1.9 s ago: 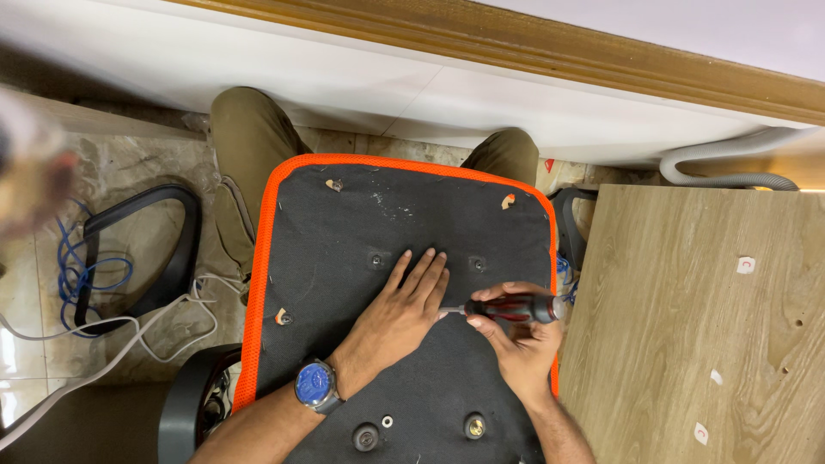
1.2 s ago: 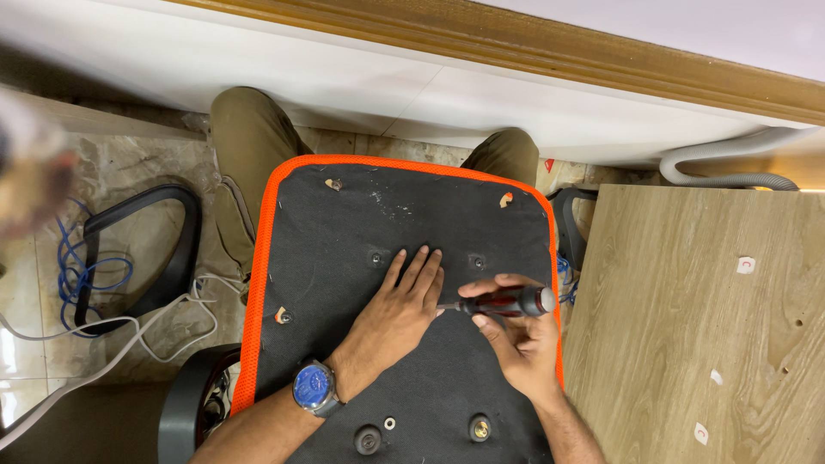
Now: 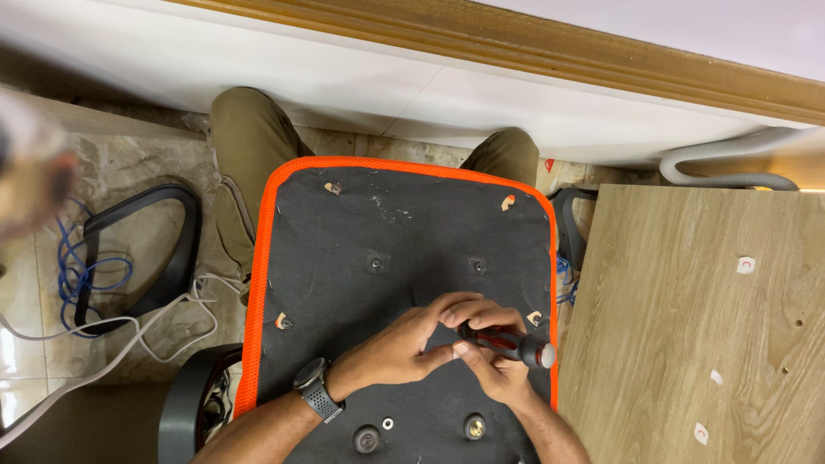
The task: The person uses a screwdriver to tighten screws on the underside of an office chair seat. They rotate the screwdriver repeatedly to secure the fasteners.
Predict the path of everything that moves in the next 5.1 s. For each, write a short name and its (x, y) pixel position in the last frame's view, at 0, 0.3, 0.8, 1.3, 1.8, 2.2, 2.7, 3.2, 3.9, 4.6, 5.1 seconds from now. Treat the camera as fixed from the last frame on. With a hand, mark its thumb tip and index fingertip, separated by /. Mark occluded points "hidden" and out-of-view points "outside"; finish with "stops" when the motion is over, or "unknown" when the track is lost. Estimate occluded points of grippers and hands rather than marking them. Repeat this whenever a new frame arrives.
red and black screwdriver: (500, 343) (497, 345) (443, 290) (448, 301) (499, 312) (494, 324) (491, 317) (489, 312) (496, 307) (494, 300) (506, 317)
left hand: (464, 355)/(478, 297) (455, 340)/(464, 314) (437, 315)/(428, 310) (435, 321)/(436, 323) (434, 317)/(445, 299) (433, 312)/(444, 280) (441, 314)/(445, 283) (433, 311)/(438, 280) (442, 314)/(443, 281) stops
right hand: (459, 345)/(474, 325) (450, 344)/(463, 324) (462, 284)/(451, 269) (482, 302)/(468, 281) (468, 328)/(492, 298) (460, 327)/(470, 301) (464, 325)/(477, 295) (453, 321)/(481, 290) (467, 317)/(485, 284) (471, 313)/(487, 281) (460, 327)/(488, 293)

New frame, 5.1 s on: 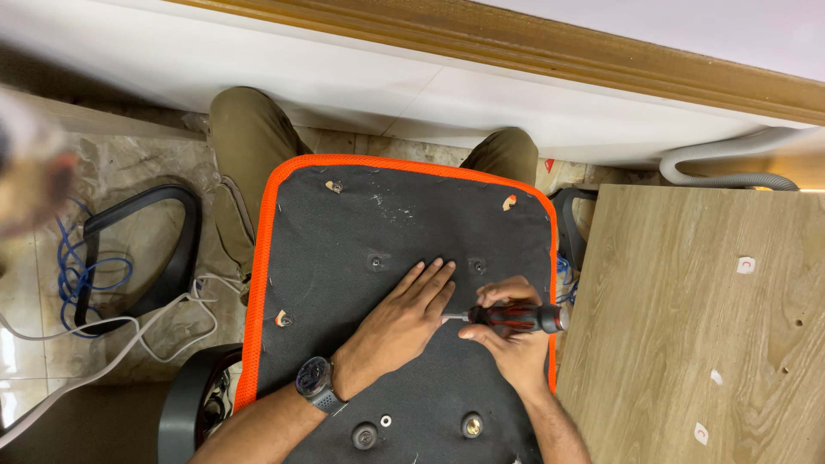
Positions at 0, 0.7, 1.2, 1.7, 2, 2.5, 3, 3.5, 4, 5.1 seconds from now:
red and black screwdriver: (507, 317) (501, 324) (510, 317) (503, 308) (508, 302) (492, 318) (446, 296) (469, 312) (506, 314) (511, 312)
left hand: (445, 317)/(446, 284) (438, 314)/(445, 281) (446, 316)/(448, 284) (447, 315)/(447, 284) (448, 315)/(448, 284) (437, 313)/(438, 307) (424, 300)/(433, 288) (431, 307)/(443, 297) (446, 316)/(444, 284) (431, 306)/(446, 274)
right hand: (461, 327)/(489, 293) (462, 330)/(490, 299) (468, 336)/(501, 294) (477, 324)/(493, 293) (477, 329)/(504, 289) (491, 353)/(515, 288) (526, 446)/(482, 414) (467, 350)/(488, 289) (477, 334)/(504, 295) (475, 318)/(502, 290)

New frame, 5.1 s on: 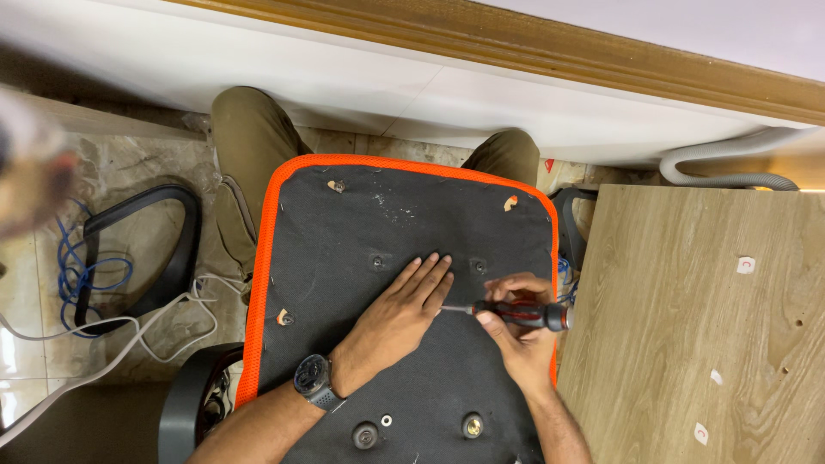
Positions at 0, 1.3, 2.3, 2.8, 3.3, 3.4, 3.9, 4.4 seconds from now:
red and black screwdriver: (512, 312) (499, 303) (500, 300) (502, 310) (496, 319) (503, 326) (502, 304) (497, 306)
right hand: (475, 317)/(502, 290) (477, 328)/(501, 284) (471, 336)/(493, 288) (478, 333)/(500, 291) (470, 333)/(489, 297) (463, 335)/(489, 300) (475, 328)/(499, 288) (481, 320)/(502, 281)

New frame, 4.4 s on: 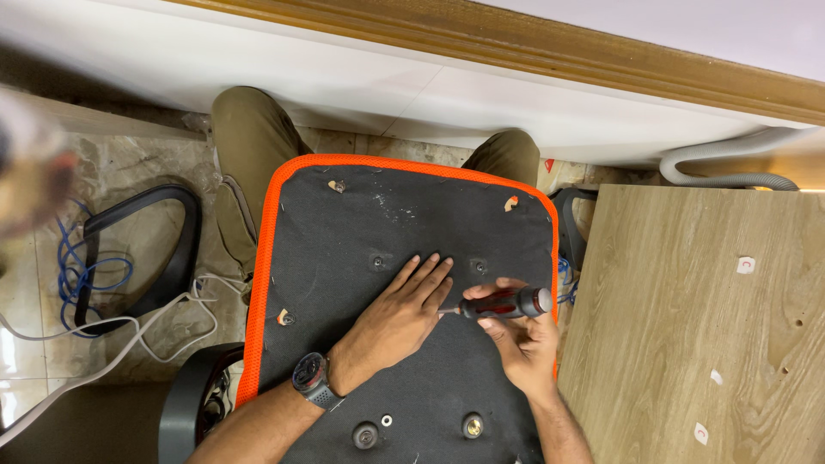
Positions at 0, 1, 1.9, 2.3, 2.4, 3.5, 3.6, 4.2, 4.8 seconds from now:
red and black screwdriver: (498, 305) (511, 309) (510, 317) (506, 322) (508, 320) (520, 323) (522, 322) (474, 339) (507, 324)
left hand: (441, 315)/(445, 280) (446, 315)/(441, 308) (442, 324)/(452, 302) (429, 316)/(450, 304) (441, 322)/(454, 306) (518, 431)/(498, 298) (533, 445)/(505, 307) (479, 387)/(472, 290) (491, 398)/(487, 304)
right hand: (482, 320)/(503, 281) (482, 316)/(506, 289) (481, 325)/(505, 291) (474, 331)/(501, 298) (476, 329)/(503, 296) (509, 380)/(519, 289) (501, 372)/(515, 285) (468, 352)/(495, 286) (469, 330)/(493, 308)

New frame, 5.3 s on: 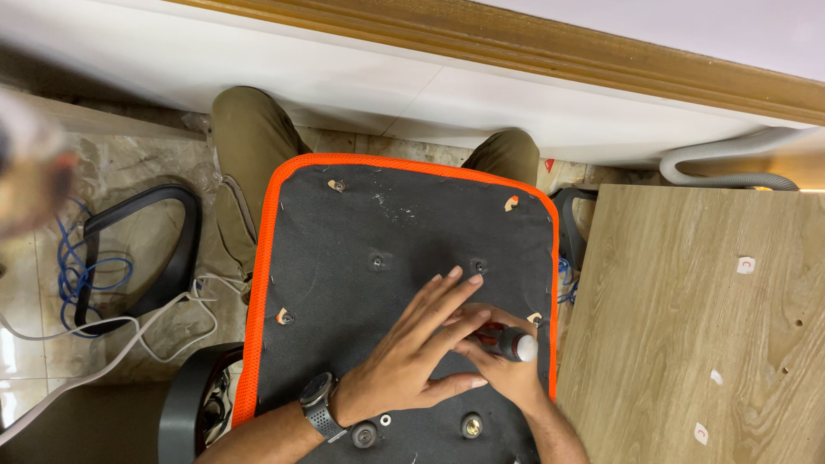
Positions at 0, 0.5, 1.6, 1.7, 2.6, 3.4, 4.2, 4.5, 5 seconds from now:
red and black screwdriver: (495, 339) (479, 348) (477, 365) (470, 357) (473, 349) (460, 347) (468, 342) stops
left hand: (481, 389)/(484, 312) (470, 359)/(476, 324) (471, 362)/(485, 335) (465, 358)/(480, 330) (471, 355)/(483, 328) (456, 345)/(478, 311) (466, 350)/(483, 312) stops
right hand: (454, 340)/(460, 315) (444, 351)/(444, 334) (448, 344)/(454, 342) (449, 352)/(453, 344) (455, 331)/(458, 334) (446, 341)/(450, 343) (453, 329)/(456, 330) (457, 339)/(454, 323) (449, 334)/(452, 325)

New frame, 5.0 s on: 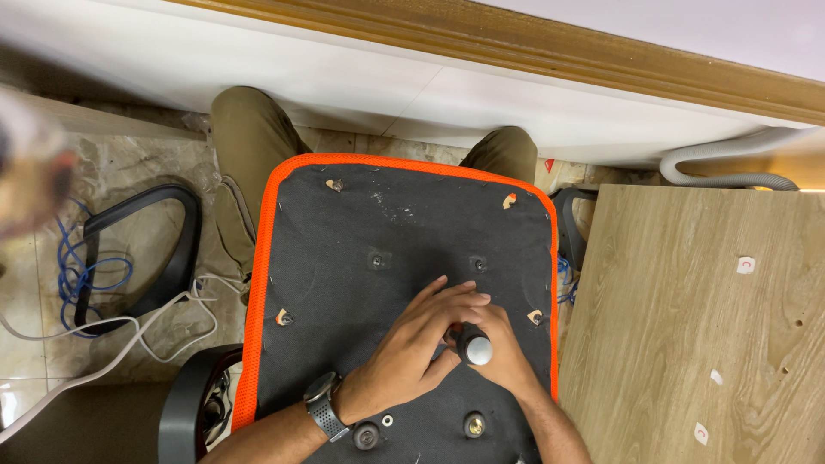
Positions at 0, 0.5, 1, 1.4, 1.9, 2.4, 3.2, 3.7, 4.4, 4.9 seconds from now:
red and black screwdriver: (467, 340) (468, 345) (466, 343) (464, 351) (456, 356) (445, 353) (441, 343) (439, 359) (461, 318) (459, 360)
left hand: (461, 349)/(478, 315) (461, 352)/(479, 311) (465, 356)/(479, 321) (458, 352)/(482, 321) (462, 352)/(483, 321) (478, 352)/(479, 315) (474, 344)/(478, 310) (476, 349)/(478, 314) (480, 351)/(461, 297) (474, 370)/(485, 340)
right hand: (449, 334)/(452, 325) (450, 334)/(452, 327) (450, 330)/(452, 329) (448, 332)/(450, 333) (447, 333)/(448, 325) (445, 334)/(448, 322) (463, 344)/(447, 334) (453, 344)/(447, 332) (445, 338)/(444, 330) (453, 336)/(453, 326)

